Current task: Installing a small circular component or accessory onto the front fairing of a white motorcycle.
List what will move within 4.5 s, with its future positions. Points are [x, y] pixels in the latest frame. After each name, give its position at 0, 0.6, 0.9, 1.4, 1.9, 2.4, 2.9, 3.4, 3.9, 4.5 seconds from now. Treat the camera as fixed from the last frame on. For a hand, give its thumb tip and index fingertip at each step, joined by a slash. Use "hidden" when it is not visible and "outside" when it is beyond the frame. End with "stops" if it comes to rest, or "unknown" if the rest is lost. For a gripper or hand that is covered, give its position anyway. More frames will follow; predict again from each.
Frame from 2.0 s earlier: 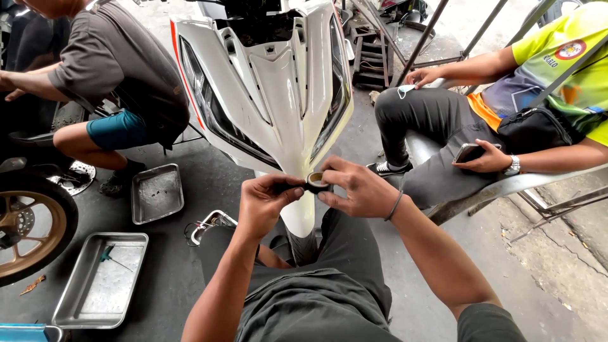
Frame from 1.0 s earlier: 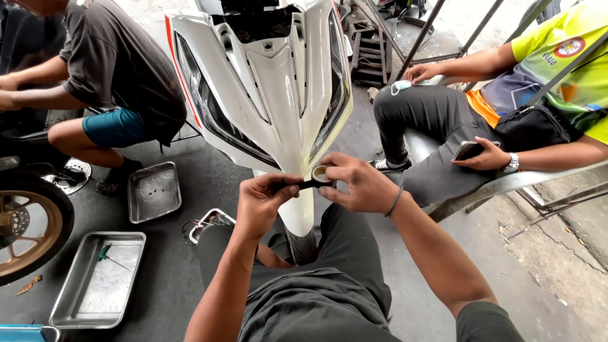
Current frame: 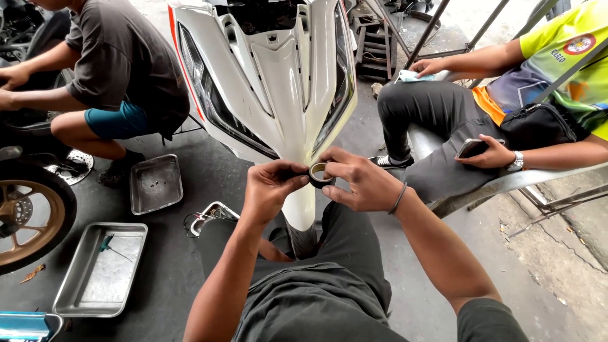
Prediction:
left hand: [310, 180]/[304, 170] [304, 178]/[301, 168] [303, 176]/[300, 167] [306, 178]/[297, 169] [300, 183]/[295, 174] [298, 181]/[294, 172] [304, 182]/[298, 171] [296, 184]/[290, 173] [303, 184]/[296, 175] [299, 186]/[293, 178]

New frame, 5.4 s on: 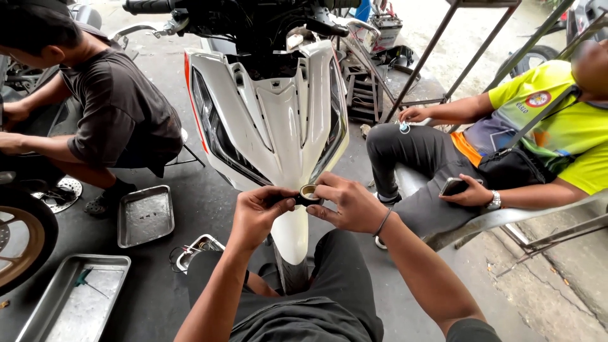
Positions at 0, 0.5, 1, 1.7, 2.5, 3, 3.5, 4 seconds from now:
roll of black electrical tape: [310, 195] [310, 194] [307, 193] [305, 192] [298, 194] [299, 203] [300, 200] [301, 206]
right hand: [306, 208]/[318, 202] [306, 207]/[318, 202] [306, 209]/[305, 199] [305, 207]/[307, 199] [300, 209]/[304, 204] [299, 219]/[305, 213] [300, 215]/[304, 209] [300, 220]/[310, 216]

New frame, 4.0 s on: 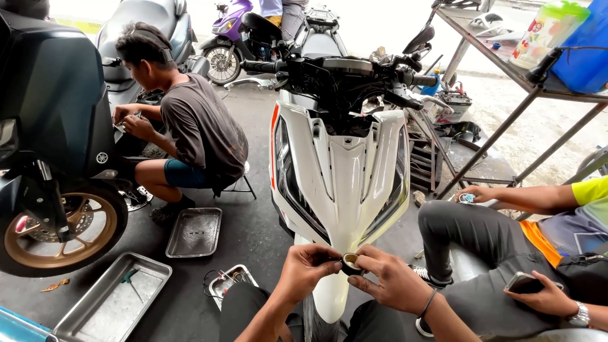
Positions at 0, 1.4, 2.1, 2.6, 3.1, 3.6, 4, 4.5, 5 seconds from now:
roll of black electrical tape: [352, 263] [314, 300] [299, 314] [291, 322] stops
left hand: [342, 266]/[341, 257] [306, 295]/[305, 290] [286, 304]/[283, 303] [286, 315]/[287, 313] stops
right hand: [349, 278]/[360, 276] [377, 285]/[372, 281] unknown

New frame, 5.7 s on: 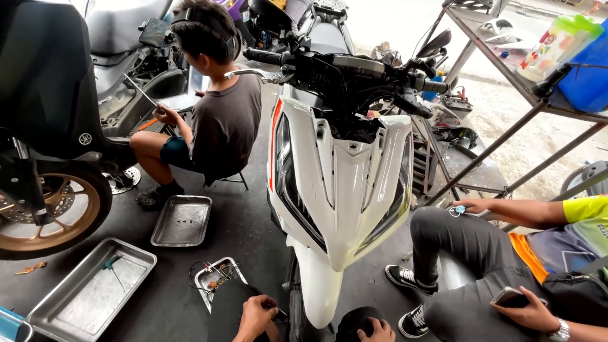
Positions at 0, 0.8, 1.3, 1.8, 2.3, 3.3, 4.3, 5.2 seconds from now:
roll of black electrical tape: [280, 314] [278, 310] [308, 308] [352, 298] [365, 276] [362, 272] [357, 267] [349, 264]
left hand: [277, 308]/[278, 307] [270, 305]/[272, 302] [299, 304]/[298, 302] [339, 300]/[337, 292] [347, 281]/[344, 266] [337, 279]/[330, 268] [340, 273]/[333, 262] [333, 274]/[334, 264]
right hand: [358, 329]/[367, 319] [364, 257]/[353, 216] [310, 308]/[317, 313] [349, 312]/[353, 312] [359, 289]/[376, 289] [358, 285]/[371, 282] [350, 282]/[365, 277] [346, 277]/[350, 270]

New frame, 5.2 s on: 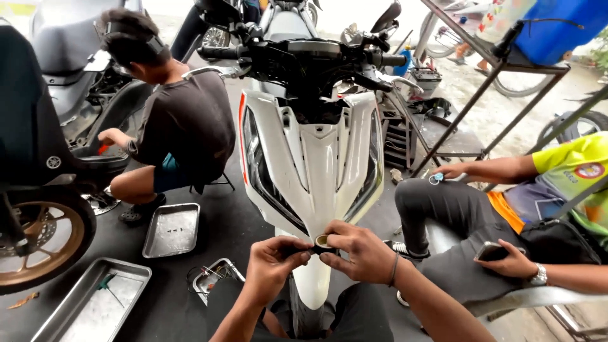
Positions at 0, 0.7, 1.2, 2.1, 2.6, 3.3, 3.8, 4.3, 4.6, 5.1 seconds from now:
roll of black electrical tape: [325, 244] [306, 260] [282, 276] [303, 276] [319, 270] [349, 249] [351, 243] [347, 249] [346, 246] [350, 226]
left hand: [310, 256]/[310, 247] [300, 254]/[297, 248] [280, 270]/[278, 265] [298, 270]/[297, 267] [306, 268]/[306, 263] [337, 250]/[328, 236] [339, 244]/[334, 235] [336, 252]/[333, 239] [328, 259]/[324, 245] [330, 244]/[321, 229]
right hand: [322, 257]/[327, 250] [318, 253]/[319, 220] [304, 226]/[362, 182] [301, 282]/[306, 285] [316, 281]/[330, 280] [344, 266]/[358, 259] [345, 260]/[362, 252] [338, 267]/[358, 261] [340, 265]/[358, 257] [342, 242]/[359, 239]

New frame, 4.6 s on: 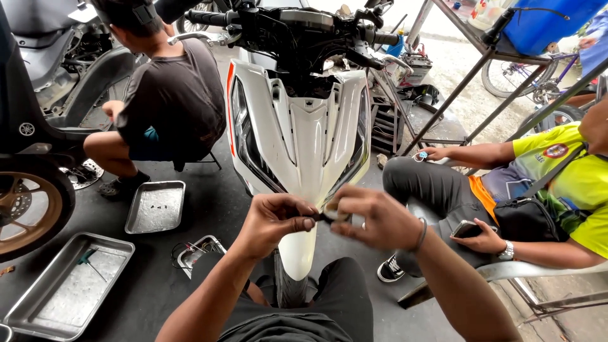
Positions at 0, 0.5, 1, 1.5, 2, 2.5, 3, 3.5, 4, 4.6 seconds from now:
roll of black electrical tape: [333, 213] [338, 194] [342, 199] [340, 202] [341, 203] [342, 204] [336, 209] [331, 213] [334, 203] [344, 199]
left hand: [315, 225]/[312, 212] [318, 211]/[309, 196] [321, 211]/[311, 202] [319, 209]/[314, 199] [321, 211]/[318, 201] [326, 212]/[323, 202] [328, 222]/[321, 205] [320, 217]/[317, 207] [312, 217]/[313, 209] [329, 206]/[320, 200]
right hand: [327, 229]/[344, 224] [329, 209]/[345, 206] [333, 213]/[349, 213] [330, 215]/[348, 213] [335, 222]/[337, 210] [335, 221]/[351, 216] [331, 224]/[346, 220] [329, 226]/[338, 224] [324, 216]/[339, 215] [334, 212]/[350, 211]

